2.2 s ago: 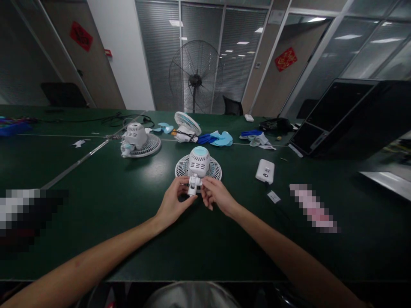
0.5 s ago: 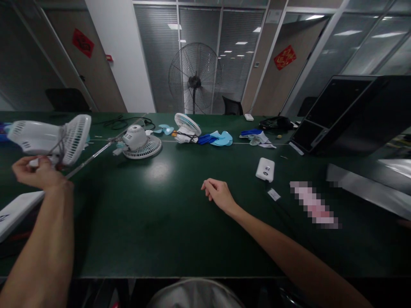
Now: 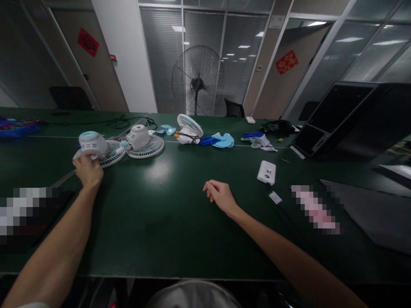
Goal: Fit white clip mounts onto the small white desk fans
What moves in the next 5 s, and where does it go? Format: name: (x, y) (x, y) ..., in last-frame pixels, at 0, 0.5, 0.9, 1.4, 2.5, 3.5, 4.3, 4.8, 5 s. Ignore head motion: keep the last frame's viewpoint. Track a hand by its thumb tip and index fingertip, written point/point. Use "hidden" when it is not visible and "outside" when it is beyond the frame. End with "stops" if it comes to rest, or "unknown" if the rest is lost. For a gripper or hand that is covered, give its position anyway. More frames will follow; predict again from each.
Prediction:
white desk fan without cap: (143, 141) (143, 141) (143, 141) (151, 146) (149, 143) (168, 156) (208, 174) (209, 170) (209, 170)
white clip mount: (82, 156) (88, 149) (92, 153) stops
white clip mount: hidden hidden hidden hidden hidden (159, 176) (195, 197) (191, 195) (191, 195)
small light blue knob: hidden hidden hidden hidden hidden (190, 161) (236, 191) (240, 187) (240, 185)
left hand: (100, 160)/(94, 157) (104, 154)/(100, 152) (134, 147)/(124, 141) (150, 157)/(144, 153) (141, 151)/(135, 147) (163, 165)/(159, 163) (197, 189)/(198, 178) (187, 137)/(182, 135) (190, 132)/(190, 129)
right hand: (206, 184)/(205, 192) (205, 185)/(204, 193) (205, 184)/(204, 193) (206, 184)/(203, 191) (203, 192)/(198, 191) (208, 181)/(204, 173) (234, 190)/(227, 175) (237, 188)/(228, 176) (237, 187)/(229, 175)

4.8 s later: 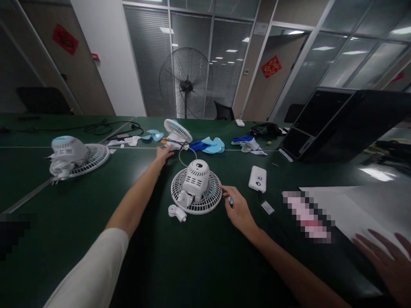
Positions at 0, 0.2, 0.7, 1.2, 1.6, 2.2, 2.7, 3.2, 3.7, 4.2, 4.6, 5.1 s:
white clip mount: (177, 213) (177, 213) (177, 213) (174, 213) (174, 215) (181, 202) (185, 205) stops
small light blue knob: (231, 201) (230, 198) (231, 197) (209, 202) (200, 207) (198, 208) (199, 203) (193, 205) stops
left hand: (174, 144)/(169, 142) (178, 138)/(178, 135) (167, 171)/(169, 171) (177, 216)/(177, 209) (179, 216)/(178, 199) (184, 206)/(180, 202) (184, 215)/(182, 204) (186, 217)/(183, 205) (188, 222)/(184, 205) stops
right hand: (228, 201)/(219, 187) (228, 198)/(219, 186) (228, 200)/(226, 198) (206, 210)/(203, 201) (198, 211)/(195, 204) (196, 213)/(193, 205) (201, 208)/(195, 196) (198, 208)/(191, 197) (197, 207)/(189, 199) (197, 206)/(197, 208) stops

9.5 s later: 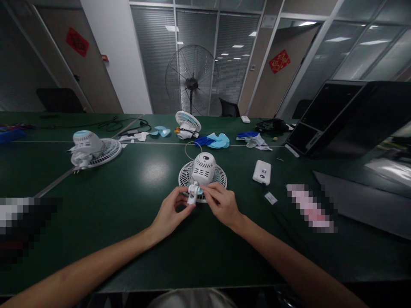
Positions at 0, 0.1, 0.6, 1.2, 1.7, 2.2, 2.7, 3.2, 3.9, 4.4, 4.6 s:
white desk fan without cap: (204, 174) (204, 174) (204, 174) (204, 174) (204, 174) (204, 174) (204, 174) (193, 179) (149, 137) stops
white clip mount: (193, 194) (192, 194) (191, 194) (191, 194) (192, 194) (192, 194) (192, 194) (166, 181) (135, 142) (136, 146) (136, 146)
small light blue knob: (200, 191) (200, 191) (199, 190) (198, 191) (199, 190) (198, 189) (199, 190) (169, 178) (141, 140) (139, 146) (139, 146)
left hand: (193, 206)/(191, 192) (193, 205)/(191, 192) (193, 205)/(191, 191) (192, 205)/(190, 191) (193, 205)/(191, 191) (193, 205)/(191, 191) (192, 204)/(190, 188) (171, 182)/(173, 176) (143, 143)/(137, 140) unknown
right hand: (207, 194)/(200, 188) (206, 196)/(201, 193) (205, 195)/(201, 193) (204, 196)/(201, 193) (205, 195)/(201, 193) (205, 197)/(200, 194) (205, 195)/(200, 193) (206, 202)/(197, 196) stops

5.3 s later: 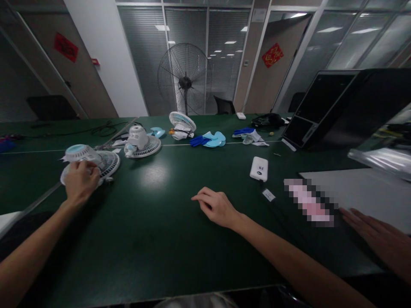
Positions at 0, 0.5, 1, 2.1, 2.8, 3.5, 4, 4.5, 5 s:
white desk fan with blue cap: (90, 163) (160, 177) (196, 169) stops
white clip mount: hidden hidden (197, 187) (187, 190) (186, 189) (185, 188) (188, 192) (185, 192) (186, 197)
small white knob: hidden hidden hidden hidden (200, 189) (193, 184) (197, 184) (195, 185) (196, 188)
left hand: (100, 168)/(96, 166) (163, 197)/(166, 197) (197, 195)/(201, 186) (190, 196)/(187, 187) (189, 197)/(187, 185) (189, 198)/(185, 185) (192, 203)/(188, 188) stops
right hand: (201, 203)/(193, 199) (200, 203)/(193, 199) (200, 212)/(200, 209) (200, 197)/(198, 196) (204, 192)/(196, 184) (199, 188)/(191, 182) (199, 183)/(196, 181) (198, 188)/(196, 187) (199, 194)/(196, 187)

